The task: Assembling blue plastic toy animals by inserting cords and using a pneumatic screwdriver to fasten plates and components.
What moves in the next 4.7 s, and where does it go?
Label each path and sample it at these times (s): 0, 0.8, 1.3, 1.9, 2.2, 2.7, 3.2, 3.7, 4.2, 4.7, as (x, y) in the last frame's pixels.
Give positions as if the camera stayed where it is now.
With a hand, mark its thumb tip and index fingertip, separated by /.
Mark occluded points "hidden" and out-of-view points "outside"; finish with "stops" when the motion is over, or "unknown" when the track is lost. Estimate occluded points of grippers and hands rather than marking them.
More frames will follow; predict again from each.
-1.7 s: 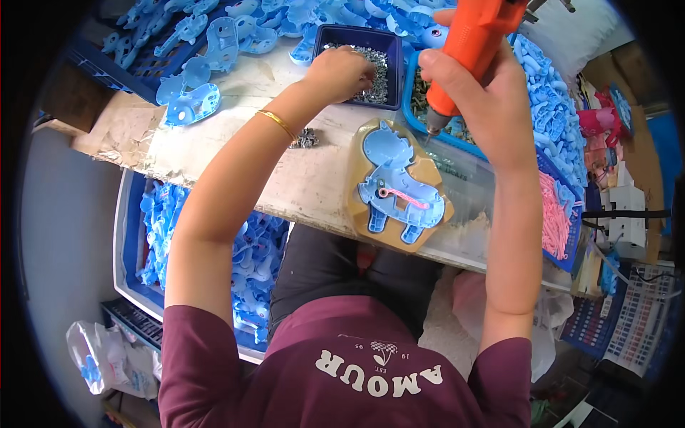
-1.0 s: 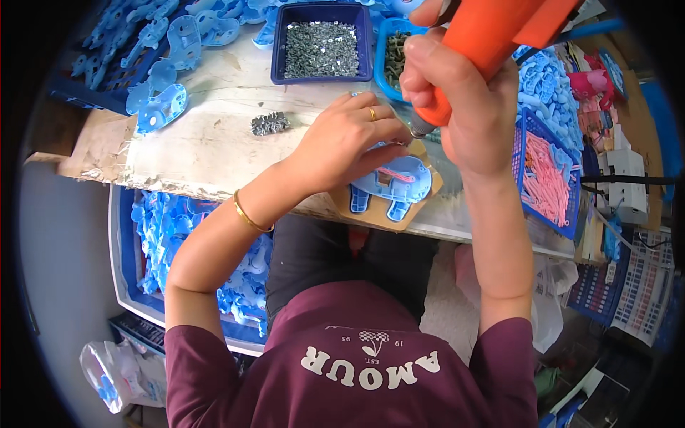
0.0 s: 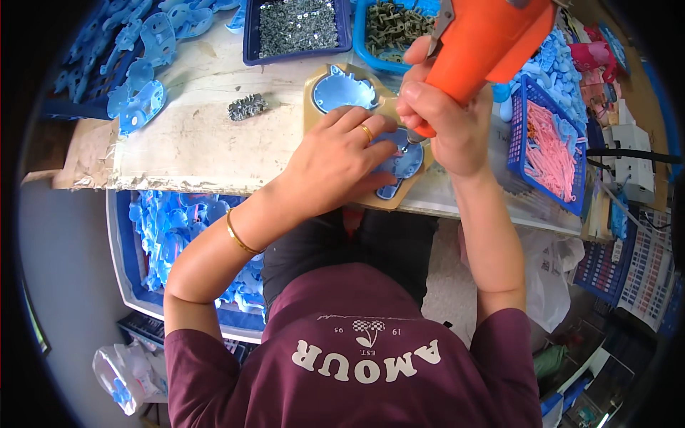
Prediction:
orange electric screwdriver: (471, 51) (408, 7) hidden hidden hidden hidden hidden hidden hidden hidden
black and steel pneumatic screwdriver: hidden hidden hidden (424, 53) (448, 32) outside stops
blue toy animal shell with pink lever: (385, 153) (368, 146) (363, 143) (366, 148) (374, 146) (241, 209) hidden hidden hidden hidden
blue toy leg piece: hidden hidden hidden hidden hidden hidden hidden (461, 155) (382, 167) (388, 167)
blue toy leg piece: hidden hidden hidden hidden hidden hidden hidden (593, 138) (560, 127) (507, 126)
left hand: (385, 177)/(389, 150) (354, 166)/(361, 144) (348, 181)/(362, 152) (352, 178)/(362, 151) (351, 177)/(361, 154) (203, 252)/(204, 240) (165, 231)/(156, 195) (410, 198)/(434, 142) (369, 189)/(392, 164) (376, 200)/(397, 171)
right hand: (407, 85)/(402, 55) outside unknown

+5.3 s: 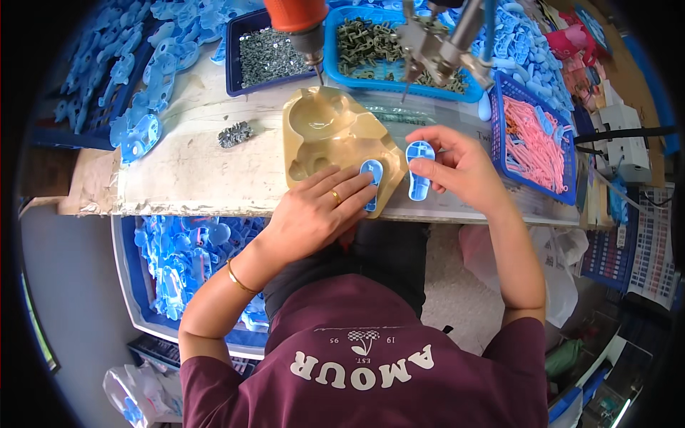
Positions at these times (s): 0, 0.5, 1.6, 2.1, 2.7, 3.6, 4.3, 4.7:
blue toy leg piece: (370, 182) (421, 195) (555, 170) hidden hidden hidden hidden hidden
blue toy leg piece: (418, 169) (479, 189) (569, 197) hidden hidden hidden hidden hidden
left hand: (356, 212)/(371, 188) (395, 227)/(421, 207) (393, 217)/(421, 203) (378, 223)/(404, 208) (380, 220)/(405, 206) (377, 223)/(400, 208) (351, 198)/(368, 184) (348, 197)/(363, 185)
right hand: (414, 167)/(410, 143) (426, 187)/(418, 175) (545, 164)/(541, 166) (533, 75)/(545, 69) (538, 84)/(544, 82) (483, 32)/(487, 30) (467, 11)/outside (552, 72)/(556, 71)

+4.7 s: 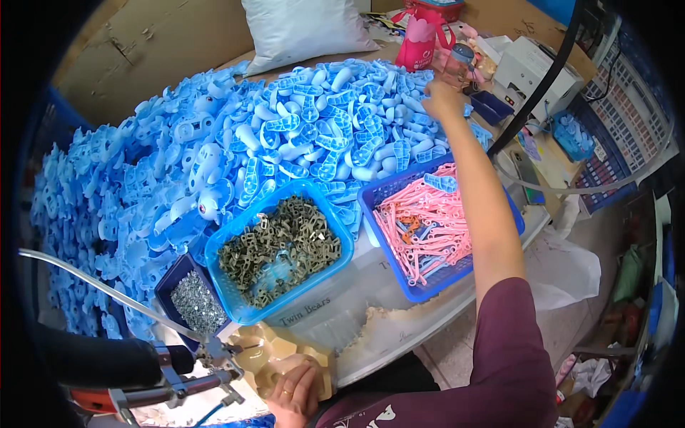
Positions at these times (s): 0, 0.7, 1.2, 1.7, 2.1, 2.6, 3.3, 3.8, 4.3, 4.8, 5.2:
blue toy leg piece: hidden (269, 376) outside hidden hidden hidden hidden hidden hidden hidden hidden
blue toy leg piece: hidden (333, 346) (326, 363) (305, 364) (348, 342) hidden hidden hidden hidden hidden hidden
left hand: (311, 380)/(313, 372) (293, 370)/(276, 334) outside unknown
right hand: (422, 97)/(425, 91) (300, 352)/(305, 347) (278, 358)/(284, 358) (265, 361)/(268, 357) (296, 330)/(302, 329) (432, 134)/(436, 125) (326, 87)/(339, 81) (443, 82)/(448, 72) (422, 84)/(426, 78) (345, 87)/(350, 76) (396, 55)/(408, 61)

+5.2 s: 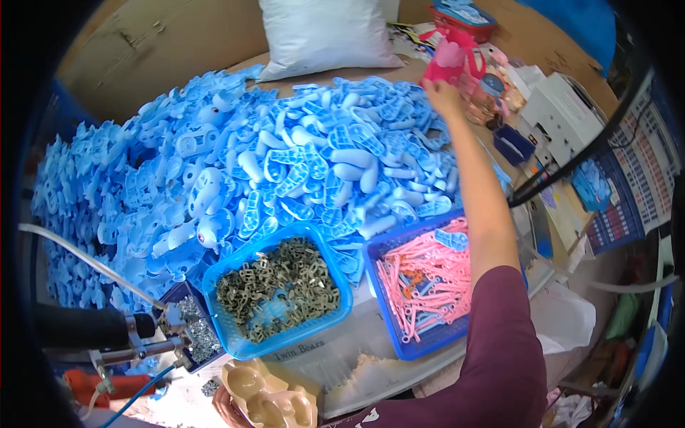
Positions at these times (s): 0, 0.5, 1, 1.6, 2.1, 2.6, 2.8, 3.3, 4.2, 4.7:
blue toy leg piece: hidden hidden hidden hidden hidden hidden (355, 116) (302, 364) (271, 407) (277, 402)
blue toy leg piece: hidden hidden hidden (300, 267) (300, 267) (300, 267) (300, 267) (300, 267) (285, 377) (300, 409)
right hand: (419, 80)/(430, 87) (417, 112)/(433, 108) (326, 123)/(334, 113) (464, 140)/(487, 151) (408, 135)/(415, 141) (344, 144)/(351, 106) (366, 139)/(353, 112) (321, 366)/(298, 372) (308, 381)/(301, 373) (315, 417)/(312, 410)

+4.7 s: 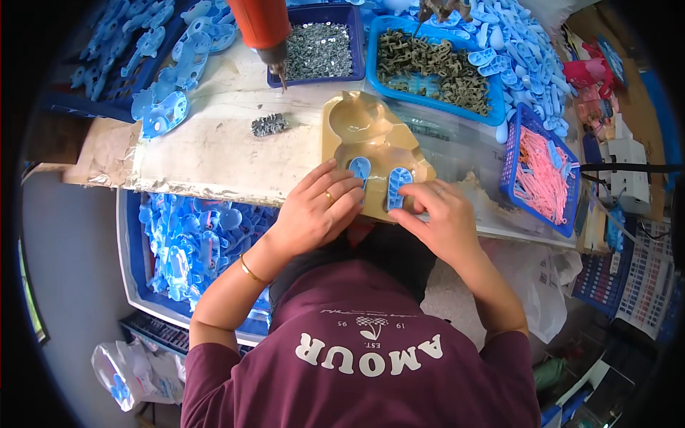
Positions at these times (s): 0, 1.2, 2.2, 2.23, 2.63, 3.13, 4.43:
blue toy leg piece: (360, 173) (356, 176) (456, 190) (465, 194) (552, 252) (624, 253) hidden
blue toy leg piece: (398, 187) (395, 181) (476, 201) (483, 206) (552, 267) hidden hidden
left hand: (354, 206)/(359, 195) (351, 211)/(355, 203) (437, 223)/(461, 214) (434, 222)/(456, 210) (425, 215)/(438, 200) (414, 219)/(430, 211) (422, 233)/(441, 219)
right hand: (395, 212)/(406, 197) (402, 206)/(404, 194) (465, 181)/(457, 158) (476, 187)/(467, 165) (567, 252)/(563, 243) (625, 238)/(619, 237) (588, 219)/(592, 217)

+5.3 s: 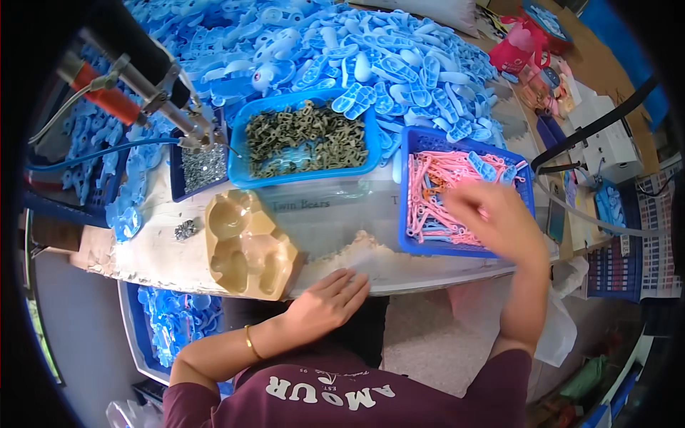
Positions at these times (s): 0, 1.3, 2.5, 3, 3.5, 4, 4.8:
blue toy leg piece: hidden hidden hidden hidden (418, 80) (304, 170) (245, 265)
left hand: (345, 306)/(364, 286) (289, 298)/(285, 273) (273, 288)/(277, 267) (274, 292)/(278, 271) (282, 296)/(284, 272) (286, 295)/(286, 272) (206, 274)/(202, 263)
right hand: (454, 206)/(451, 198) (368, 96)/(369, 83) (631, 241)/(628, 244) (451, 171)/(457, 170) (427, 77)/(425, 68) (323, 211)/(302, 192) (298, 251)/(293, 245)

